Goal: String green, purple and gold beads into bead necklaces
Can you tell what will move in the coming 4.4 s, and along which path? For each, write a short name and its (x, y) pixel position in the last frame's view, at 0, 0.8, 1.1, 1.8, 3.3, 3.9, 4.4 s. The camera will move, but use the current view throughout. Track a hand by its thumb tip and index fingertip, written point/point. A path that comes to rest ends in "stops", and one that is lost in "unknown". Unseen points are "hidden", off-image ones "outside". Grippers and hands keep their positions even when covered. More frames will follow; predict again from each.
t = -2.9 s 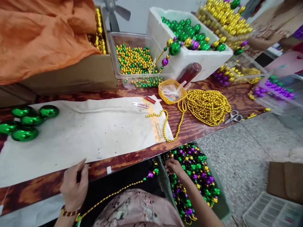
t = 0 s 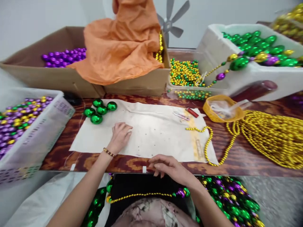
white cloth mat: (144, 131) (144, 131) (144, 131) (146, 131) (157, 132) stops
left hand: (130, 132)/(133, 129) (136, 125)/(133, 122) (147, 128)/(144, 128) (143, 105)/(144, 106) (78, 100)/(75, 96) (79, 94)/(73, 94) (80, 94)/(75, 93)
right hand: (154, 165)/(149, 164) (189, 123)/(184, 123) (170, 112)/(167, 113) (162, 111)/(160, 112) (157, 122)/(155, 125) (162, 128)/(159, 132) (165, 133)/(162, 137)

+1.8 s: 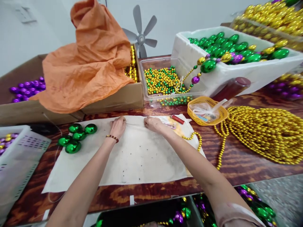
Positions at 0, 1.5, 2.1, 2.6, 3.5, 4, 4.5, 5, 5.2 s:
black smartphone: (44, 129) hidden hidden hidden (87, 163) (99, 163) (101, 163) (96, 162) (96, 162)
white cloth mat: (130, 150) (144, 148) stops
left hand: (125, 121)/(126, 122) (51, 130)/(48, 126) (55, 122)/(48, 123) (52, 124)/(47, 123) (76, 189)/(78, 172) (91, 190)/(88, 171) (92, 189)/(89, 171) (88, 186)/(85, 170) (87, 187)/(85, 170)
right hand: (147, 124)/(145, 125) (140, 139)/(140, 141) (146, 144)/(145, 148) (150, 150)/(149, 155) (98, 181)/(104, 152) (109, 178)/(112, 152) (112, 175)/(112, 153) (109, 191)/(103, 179) (103, 196)/(99, 181)

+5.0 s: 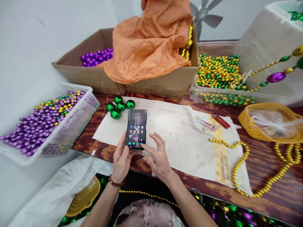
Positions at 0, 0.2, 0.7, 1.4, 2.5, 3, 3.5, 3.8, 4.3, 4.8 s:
black smartphone: (136, 130) (136, 130) (135, 130) (133, 130) (125, 131) (122, 131) (122, 132) (120, 131) (120, 131) (122, 133)
left hand: (128, 145)/(126, 133) (128, 146)/(126, 133) (127, 145)/(125, 133) (125, 145)/(123, 133) (116, 145)/(116, 135) (114, 146)/(113, 134) (113, 146)/(112, 135) stops
right hand: (145, 156)/(141, 145) (139, 158)/(137, 145) (144, 156)/(139, 142) (140, 156)/(137, 143) (128, 157)/(127, 142) (125, 158)/(124, 144) (123, 159)/(122, 145) (128, 154)/(127, 141) (128, 148)/(127, 132) (120, 141)/(122, 126)

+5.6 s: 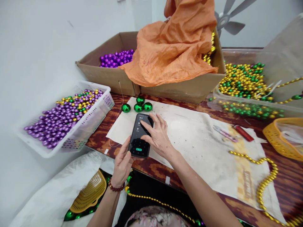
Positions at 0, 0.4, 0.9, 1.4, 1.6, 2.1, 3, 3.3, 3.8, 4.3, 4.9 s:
black smartphone: (141, 136) (142, 136) (142, 137) (137, 133) (129, 132) (106, 135) (103, 138) (102, 139) (100, 138) stops
large green bead: (130, 116) (130, 116) (130, 116) (130, 116) (130, 116) (194, 189) (179, 177) (170, 160) (168, 158) (166, 153) (174, 121)
large green bead: (138, 108) (138, 108) (138, 108) (138, 108) (138, 108) (138, 108) (138, 108) (138, 108) (143, 146) (143, 141) (164, 110)
left hand: (130, 150)/(129, 137) (131, 151)/(129, 137) (131, 151)/(130, 138) (128, 145)/(126, 134) (119, 145)/(119, 135) (95, 146)/(96, 138) (93, 147)/(93, 142) (94, 151)/(92, 143) (101, 153)/(96, 143) (94, 151)/(87, 141) (136, 137)/(137, 133)
right hand: (138, 137)/(140, 122) (140, 133)/(142, 119) (141, 132)/(142, 121) (166, 132)/(161, 125) (173, 136)/(167, 131) (194, 181)/(188, 166) (176, 174)/(174, 165) (165, 154)/(169, 143) (164, 151)/(169, 142) (160, 146)/(164, 138) (168, 113)/(169, 111)

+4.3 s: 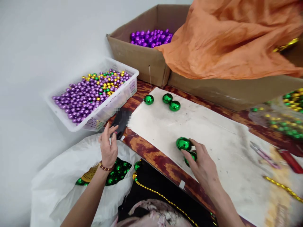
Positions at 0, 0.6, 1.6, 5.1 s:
large green bead: (191, 158) (211, 123) (183, 96) (185, 89)
large green bead: (184, 144) (206, 110) (174, 89) (170, 86)
left hand: (114, 135)/(108, 123) (155, 130)/(155, 126) (167, 124)/(170, 120) (147, 31)/(146, 30)
right hand: (183, 148)/(187, 140) (200, 114)/(199, 112) (176, 89)/(176, 85) unknown

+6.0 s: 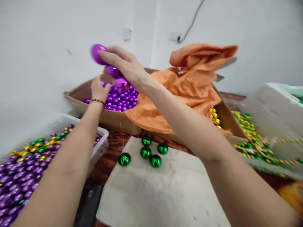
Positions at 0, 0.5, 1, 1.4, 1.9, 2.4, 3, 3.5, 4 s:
handful of large purple beads: (142, 117) (167, 158) (157, 149) (174, 159) stops
large purple bead: (103, 84) hidden hidden hidden (161, 179) stops
handful of large gold beads: hidden hidden hidden hidden hidden hidden (235, 116) (260, 116) (273, 175)
left hand: (109, 87)/(104, 80) (153, 147)/(157, 137) (154, 166)/(158, 158) (162, 170)/(170, 162) (223, 128)/(215, 128) (221, 120)/(211, 119) (212, 120)/(209, 118) unknown

